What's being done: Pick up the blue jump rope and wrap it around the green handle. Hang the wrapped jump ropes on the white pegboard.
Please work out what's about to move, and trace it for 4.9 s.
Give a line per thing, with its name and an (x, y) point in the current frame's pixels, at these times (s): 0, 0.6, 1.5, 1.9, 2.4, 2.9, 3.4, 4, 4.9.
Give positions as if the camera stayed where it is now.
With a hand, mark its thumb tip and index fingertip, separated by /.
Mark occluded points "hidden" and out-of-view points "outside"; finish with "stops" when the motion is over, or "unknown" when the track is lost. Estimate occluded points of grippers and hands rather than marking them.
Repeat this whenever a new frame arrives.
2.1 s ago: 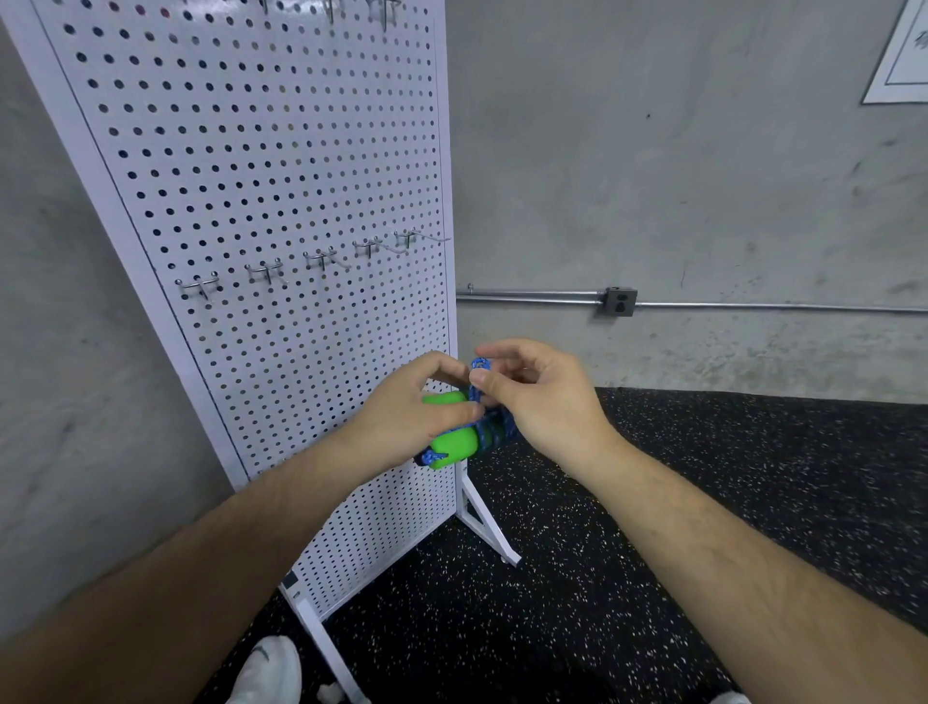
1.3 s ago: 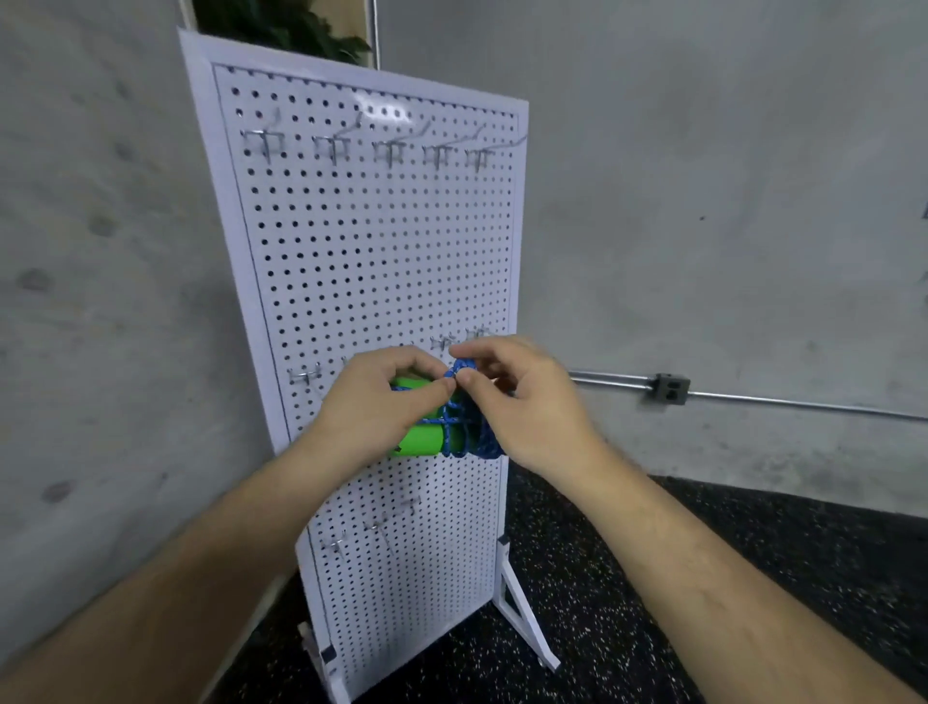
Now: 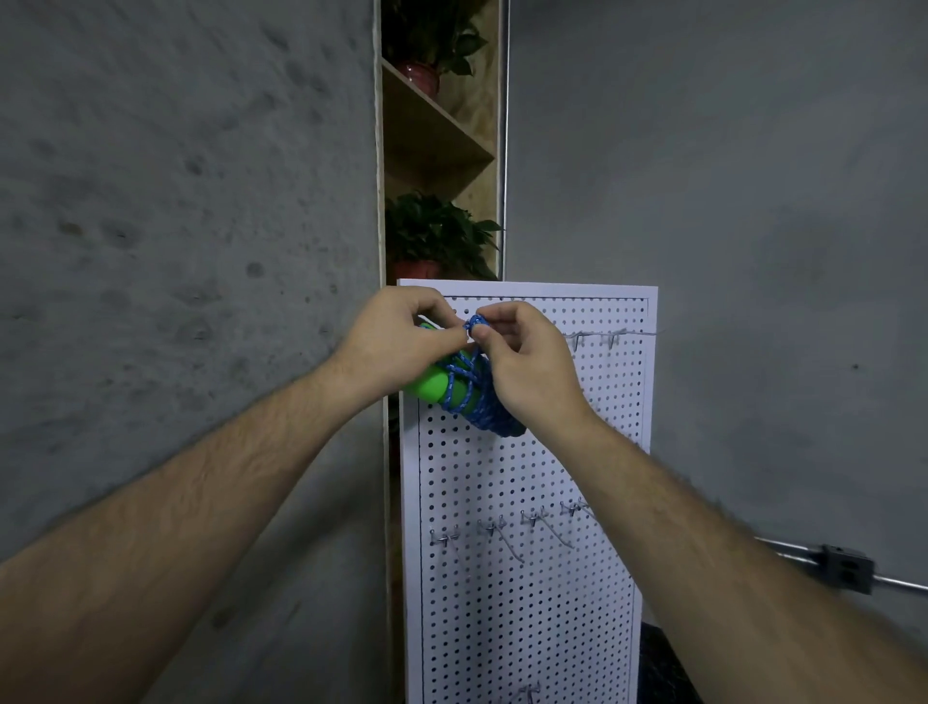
blue jump rope with green handles: (464, 389) (460, 393) (463, 378) (437, 411) stops
black jump rope: hidden hidden hidden hidden hidden outside outside (657, 615) (615, 483)
left hand: (459, 330)/(459, 332) (452, 339)/(449, 342) (467, 484)/(465, 427) outside outside outside outside (664, 648)/(639, 551) (591, 494)/(590, 467)
right hand: (482, 322)/(480, 311) (475, 331)/(469, 320) (484, 478)/(481, 437) outside outside outside outside (661, 600)/(697, 552) (658, 469)/(677, 446)

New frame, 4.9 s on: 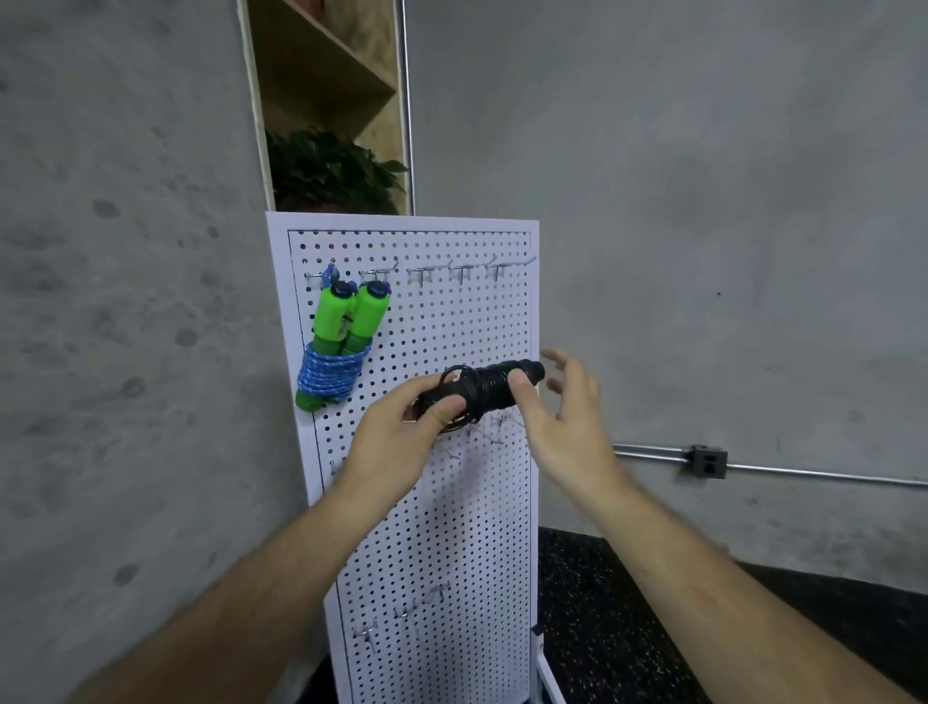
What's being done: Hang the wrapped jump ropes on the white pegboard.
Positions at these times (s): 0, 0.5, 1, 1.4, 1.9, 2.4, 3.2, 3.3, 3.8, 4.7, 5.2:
black jump rope: (478, 390) (447, 378) (429, 326) (424, 329) (417, 341) (410, 364) hidden hidden hidden hidden (384, 352)
black jump rope: hidden hidden hidden hidden hidden hidden hidden hidden hidden outside (445, 563)
left hand: (457, 402)/(457, 379) (420, 343)/(428, 347) (412, 313)/(398, 287) (404, 343)/(383, 289) (395, 366)/(383, 315) (391, 387)/(379, 330) outside outside outside outside (434, 590)/(447, 515)
right hand: (511, 374)/(532, 355) (435, 403)/(451, 308) (429, 355)/(441, 269) (418, 356)/(425, 264) (401, 364)/(411, 282) (406, 388)/(410, 326) outside outside outside outside (457, 605)/(468, 509)

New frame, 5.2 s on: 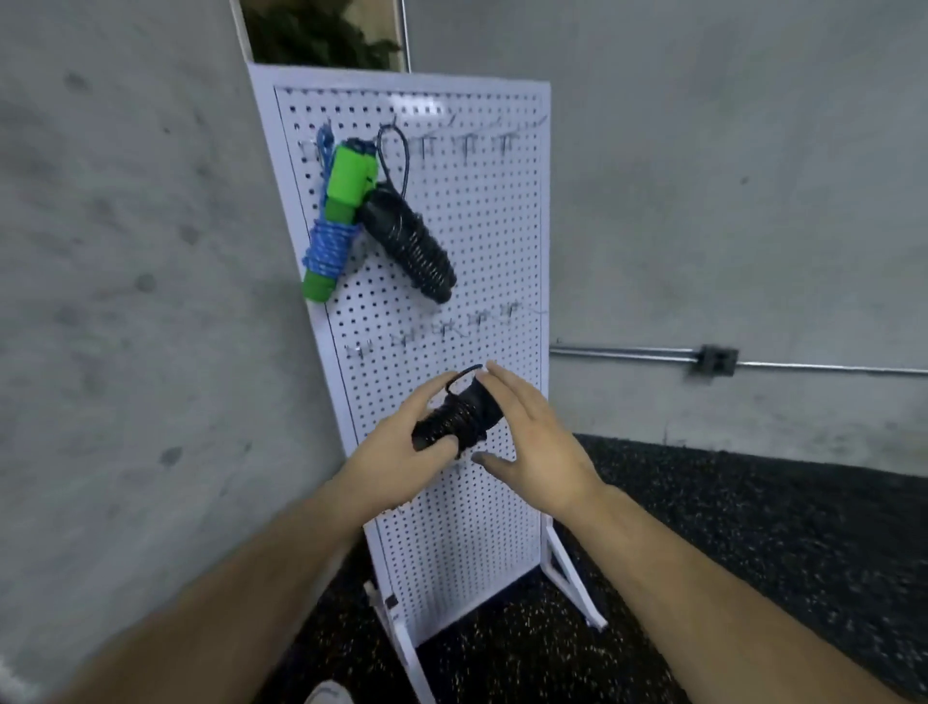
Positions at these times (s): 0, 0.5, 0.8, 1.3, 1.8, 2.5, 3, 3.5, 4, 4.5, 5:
black jump rope: (461, 417) (483, 251) (484, 190) (467, 181) (462, 205) (452, 201) stops
left hand: (452, 439)/(461, 372) (478, 250)/(462, 169) (481, 196)/(454, 115) (458, 185)/(442, 132) (456, 226)/(446, 165) (490, 439)/(482, 404) (515, 674)/(509, 635) outside outside outside outside
right hand: (474, 454)/(481, 370) (489, 291)/(507, 173) (478, 228)/(491, 114) (456, 211)/(469, 121) (463, 240)/(467, 158) (507, 445)/(503, 403) (527, 696)/(521, 648) outside outside outside outside

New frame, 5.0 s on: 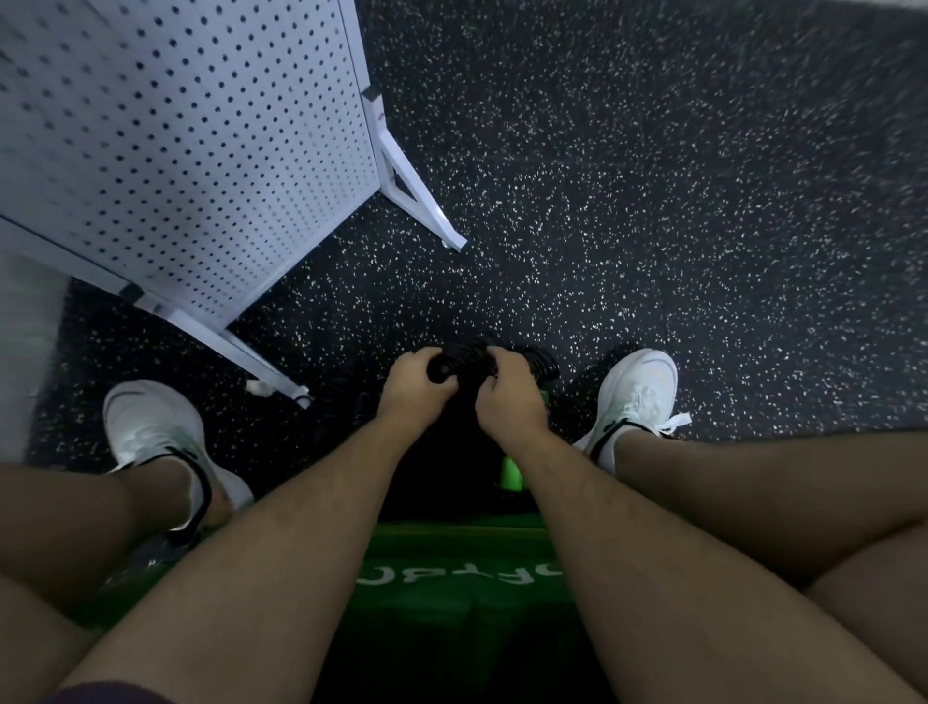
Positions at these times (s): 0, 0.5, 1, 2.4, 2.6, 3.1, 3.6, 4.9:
black jump rope: (463, 363) (379, 185) outside hidden hidden hidden hidden hidden
left hand: (453, 377)/(442, 353) (314, 209)/(316, 178) unknown
right hand: (493, 374)/(492, 345) (420, 157)/(451, 64) unknown

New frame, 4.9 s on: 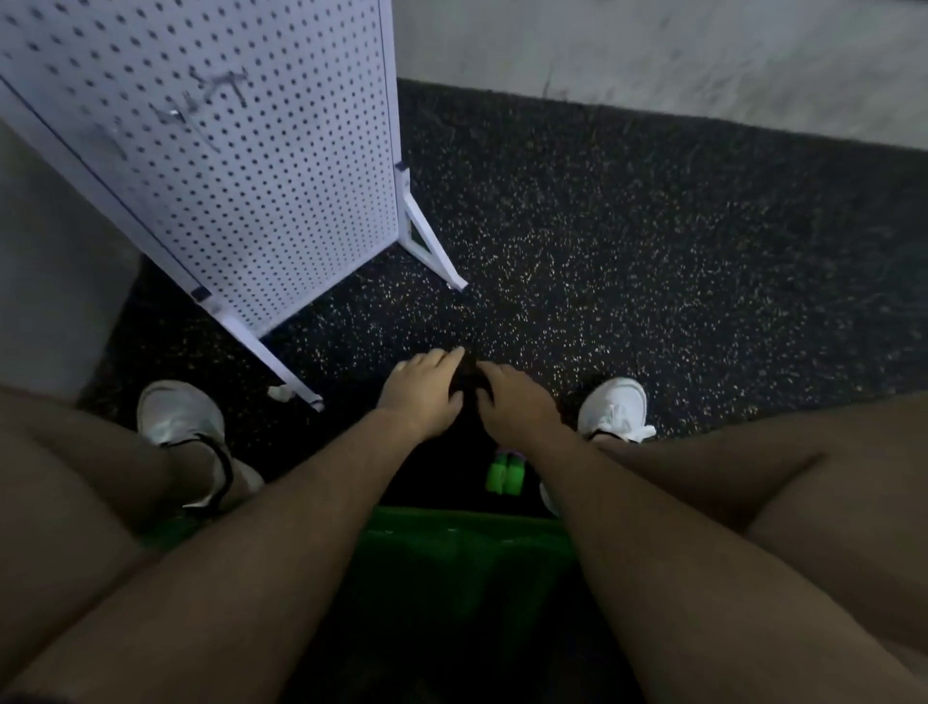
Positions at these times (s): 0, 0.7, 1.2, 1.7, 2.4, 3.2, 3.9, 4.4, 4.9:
pink jump rope with green handles: (506, 470) (507, 444) (530, 389) (550, 8) outside hidden hidden hidden hidden
left hand: (465, 391)/(461, 345) (488, 453)/(491, 419) (527, 420)/(520, 379) (537, 175)/(497, 29) outside outside unknown
right hand: (479, 390)/(483, 363) (502, 454)/(512, 431) (537, 400)/(530, 375) (516, 70)/(538, 12) outside outside unknown

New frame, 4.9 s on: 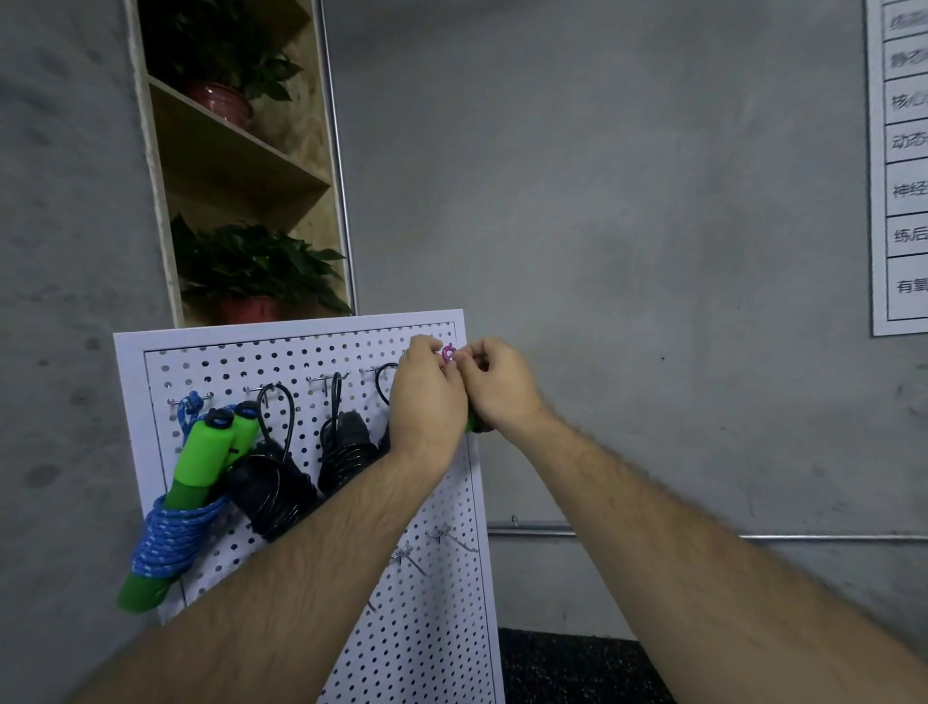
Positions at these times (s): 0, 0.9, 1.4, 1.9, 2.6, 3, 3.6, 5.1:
pink jump rope with green handles: (473, 415) (470, 426) (468, 404) (453, 429) stops
left hand: (445, 354)/(440, 345) (437, 371)/(448, 366) (454, 400)/(442, 366) outside/(485, 634) outside outside outside outside
right hand: (460, 353)/(458, 363) (456, 364)/(451, 372) (470, 397)/(449, 386) (529, 701)/(513, 635) outside outside outside outside

